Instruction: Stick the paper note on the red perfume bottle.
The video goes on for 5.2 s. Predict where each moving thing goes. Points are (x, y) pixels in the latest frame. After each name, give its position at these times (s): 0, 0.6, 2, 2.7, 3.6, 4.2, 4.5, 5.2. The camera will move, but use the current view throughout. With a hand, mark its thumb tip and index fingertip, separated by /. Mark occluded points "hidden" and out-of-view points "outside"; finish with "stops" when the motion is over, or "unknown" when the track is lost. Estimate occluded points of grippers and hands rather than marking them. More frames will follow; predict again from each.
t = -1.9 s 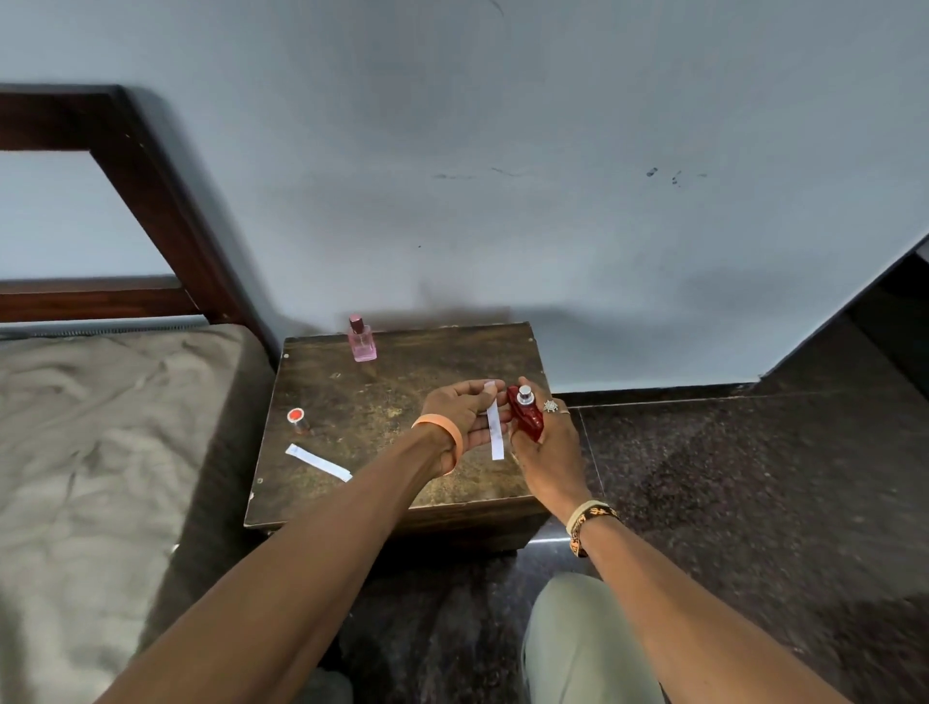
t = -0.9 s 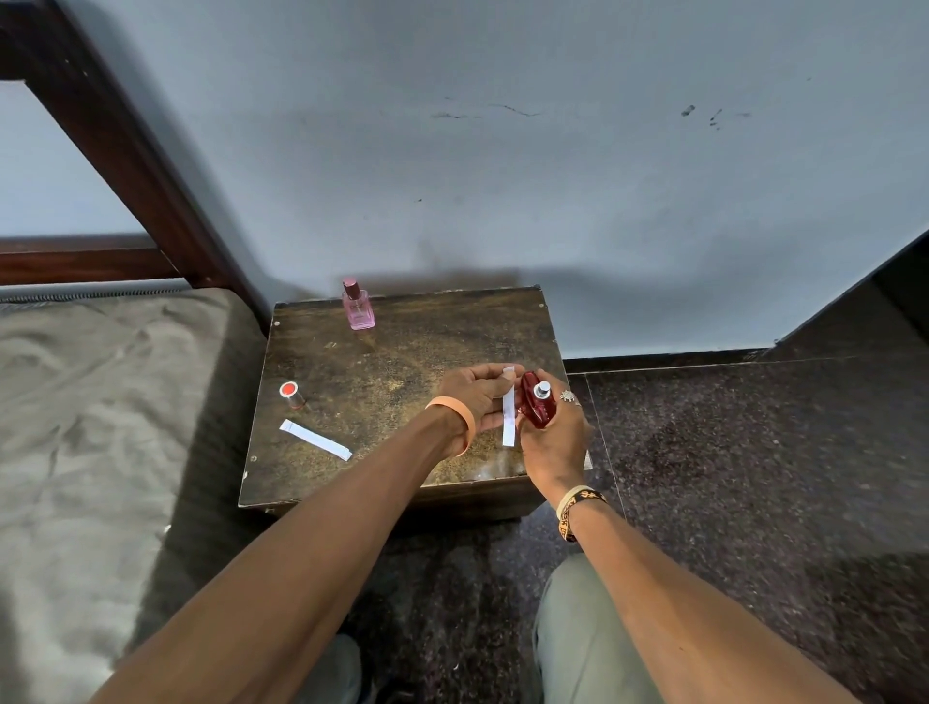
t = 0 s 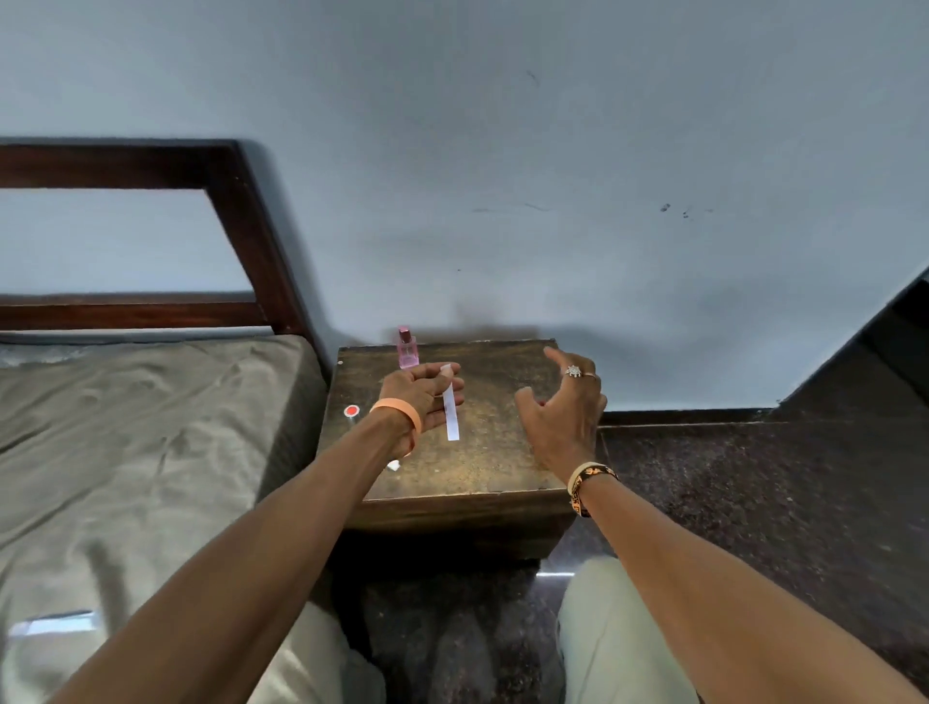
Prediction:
red-topped silver cap: (353, 414) (353, 414) (518, 370) (555, 393) (552, 403) (552, 410) stops
white paper strip: (450, 408) (278, 444) (491, 394) (529, 419) (527, 423) (511, 403) (495, 366) (420, 347)
left hand: (447, 377)/(457, 372) (265, 418)/(275, 414) (490, 366)/(501, 363) (532, 391)/(541, 389) (529, 394)/(539, 393) (515, 373)/(526, 373) (500, 328)/(509, 328) (429, 299)/(422, 287)
right hand: (523, 390)/(543, 354) (348, 419)/(349, 394) (527, 385)/(505, 368) (557, 406)/(541, 384) (551, 409)/(547, 387) (549, 390)/(551, 355) (506, 338)/(503, 336) (430, 277)/(428, 304)

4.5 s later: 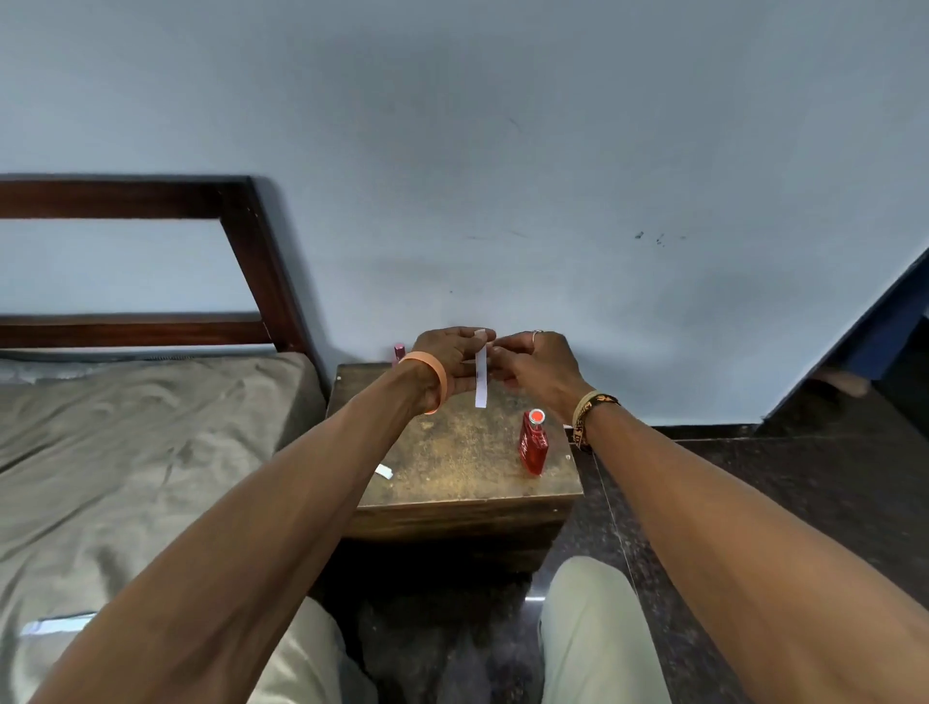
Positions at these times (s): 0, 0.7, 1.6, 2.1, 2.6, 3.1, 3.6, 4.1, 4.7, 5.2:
white paper strip: (480, 376) (412, 355) (404, 386) (419, 346) (475, 397) (457, 403) (441, 302) (397, 349) (438, 293) (425, 291)
left hand: (485, 342)/(493, 342) (419, 315)/(413, 305) (408, 336)/(392, 330) (364, 350)/(356, 354) (379, 351)/(373, 351) (369, 356)/(363, 356) (368, 363)/(364, 365) stops
right hand: (490, 350)/(488, 350) (420, 296)/(419, 319) (413, 338)/(423, 354) (436, 317)/(442, 331) (471, 352)/(484, 362) (470, 373)/(478, 384) (441, 293)/(443, 303) (426, 308)/(430, 323) (426, 301)/(431, 315) (428, 292)/(433, 306)

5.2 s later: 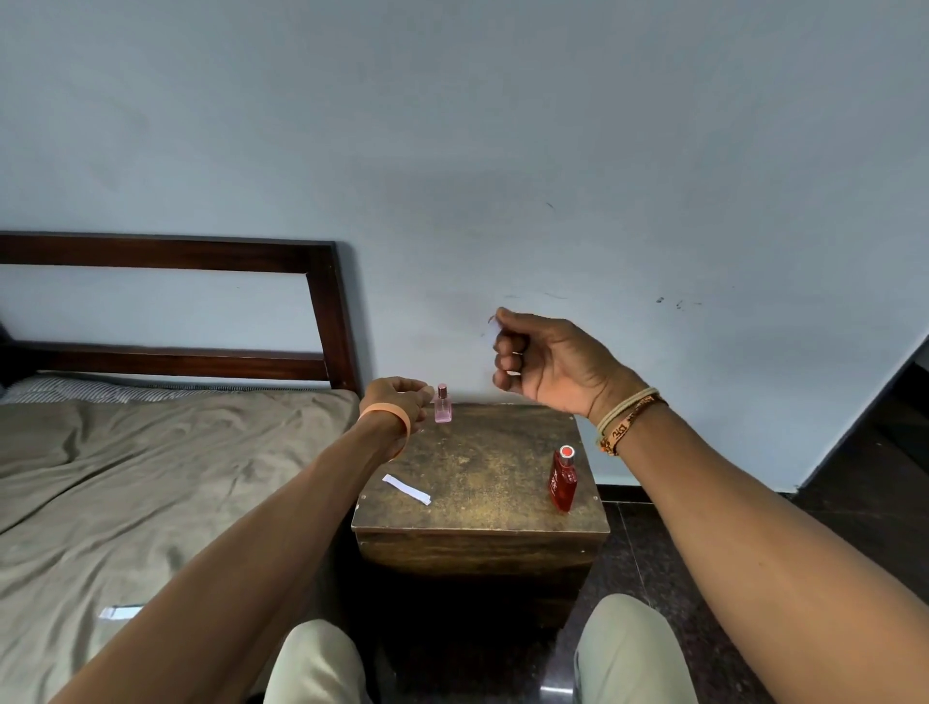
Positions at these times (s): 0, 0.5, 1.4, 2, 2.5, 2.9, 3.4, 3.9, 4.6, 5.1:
white paper strip: (492, 321) (482, 447) (489, 346) (510, 462) (495, 458) (491, 444) (517, 420) (531, 423) (528, 441) (528, 441)
left hand: (429, 389)/(426, 390) (429, 390)/(424, 390) (432, 393)/(429, 394) (433, 393)/(428, 394) (432, 399)/(427, 398) (474, 414)/(472, 408) (514, 407)/(512, 401) (526, 415)/(525, 409) (527, 426)/(525, 422) (525, 428)/(524, 424)
right hand: (494, 322)/(498, 332) (489, 411)/(493, 419) (498, 344)/(500, 356) (502, 422)/(517, 430) (493, 416)/(501, 425) (499, 408)/(501, 415) (518, 390)/(517, 391) (530, 400)/(531, 402) (526, 421)/(526, 422) (526, 419)/(527, 418)

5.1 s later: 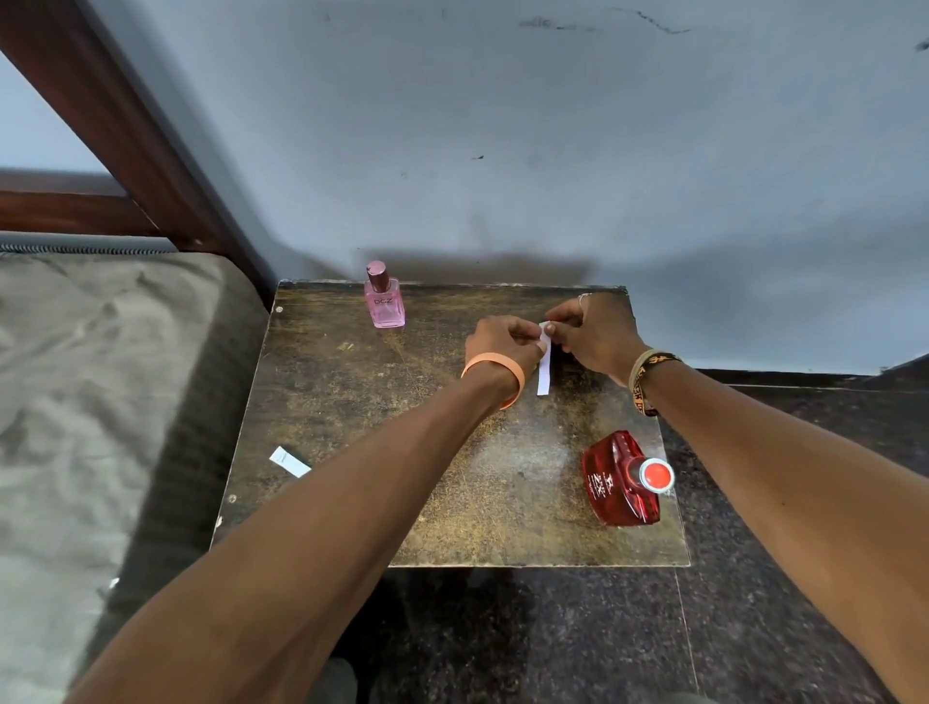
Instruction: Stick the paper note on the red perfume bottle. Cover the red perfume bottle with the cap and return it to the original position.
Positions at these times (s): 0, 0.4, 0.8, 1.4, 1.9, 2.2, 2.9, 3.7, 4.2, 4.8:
red perfume bottle: (620, 480) (620, 480) (620, 480) (620, 480) (611, 475) (615, 459) (612, 482) (610, 477) stops
left hand: (544, 345)/(542, 335) (544, 350)/(540, 337) (542, 349)/(542, 337) (561, 423)/(566, 386) (676, 563)/(630, 427) (669, 545)/(653, 447) (668, 550)/(651, 480) (662, 545)/(647, 486) (660, 543)/(653, 450) (667, 528)/(639, 470)
right hand: (546, 324)/(547, 318) (557, 325)/(550, 314) (557, 327)/(549, 314) (611, 308)/(598, 319) (652, 542)/(632, 472) (653, 513)/(639, 475) (646, 490)/(641, 473) (641, 494)/(630, 445) (637, 499)/(626, 433) (619, 469)/(627, 430)

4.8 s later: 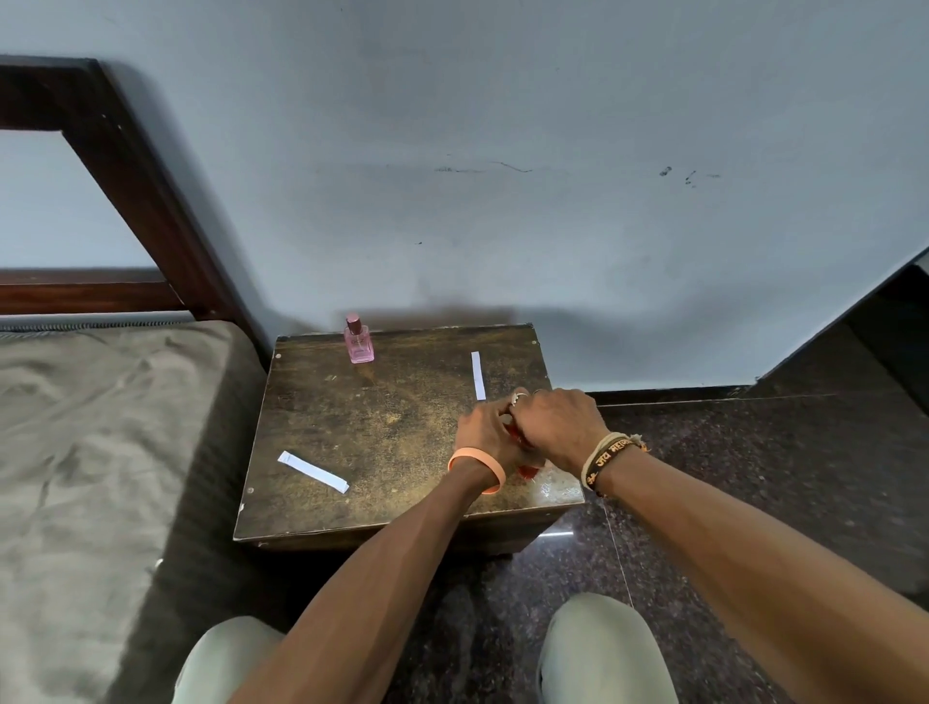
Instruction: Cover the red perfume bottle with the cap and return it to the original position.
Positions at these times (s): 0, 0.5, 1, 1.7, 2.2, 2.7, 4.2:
right hand: (515, 424)/(519, 400) (521, 412)/(529, 414) (519, 417)/(528, 411) (505, 412)/(536, 406) (501, 414)/(536, 410) (505, 408)/(533, 405) (511, 410)/(536, 410)

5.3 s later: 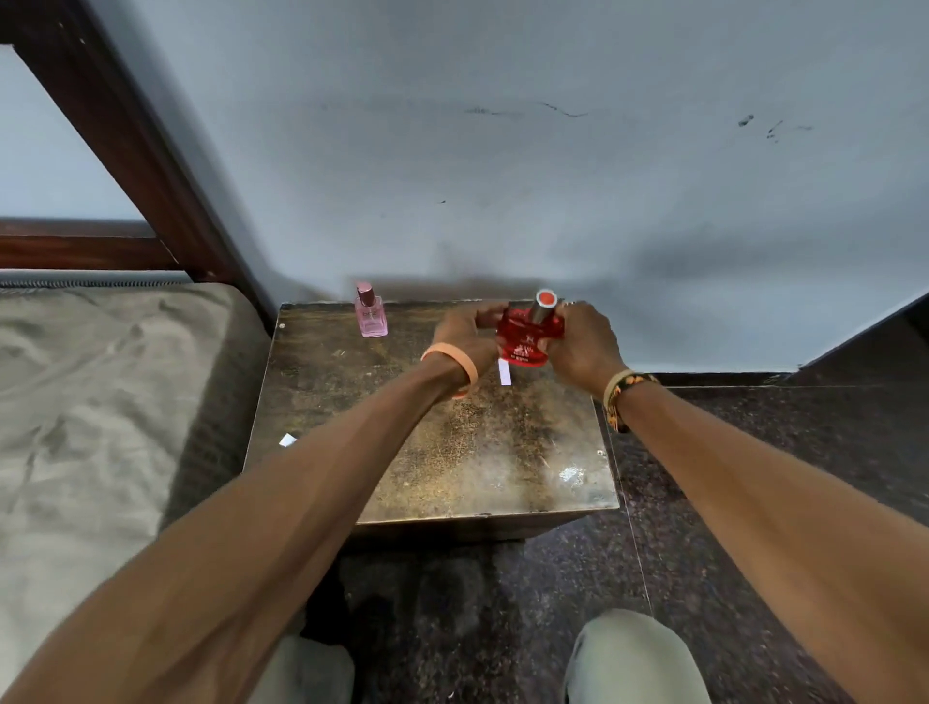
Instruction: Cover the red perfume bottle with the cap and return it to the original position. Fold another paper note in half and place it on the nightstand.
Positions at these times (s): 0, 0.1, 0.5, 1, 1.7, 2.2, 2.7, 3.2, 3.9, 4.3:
red perfume bottle: (528, 335) (519, 320) (507, 308) (505, 315) stops
red-topped silver cap: (544, 303) (532, 288) (516, 276) (514, 283) stops
white paper strip: (287, 440) (287, 440) (287, 440) (287, 440) (287, 440) (287, 440) (287, 440) (287, 440) (293, 456) (295, 466)
left hand: (501, 359)/(505, 312) (497, 341)/(494, 293) (479, 330)/(483, 285) (480, 339)/(482, 295) (462, 359)/(452, 315) (425, 401)/(432, 363) (240, 472)/(251, 454) (233, 502)/(242, 486) (287, 454)/(288, 439) (304, 479)/(289, 464)
right hand: (550, 340)/(548, 330) (538, 324)/(536, 310) (524, 308)/(519, 292) (525, 313)/(518, 298) (555, 344)/(555, 311) (553, 374)/(552, 335) (303, 457)/(287, 429) (272, 498)/(266, 480) (306, 455)/(293, 451) (307, 464)/(304, 457)

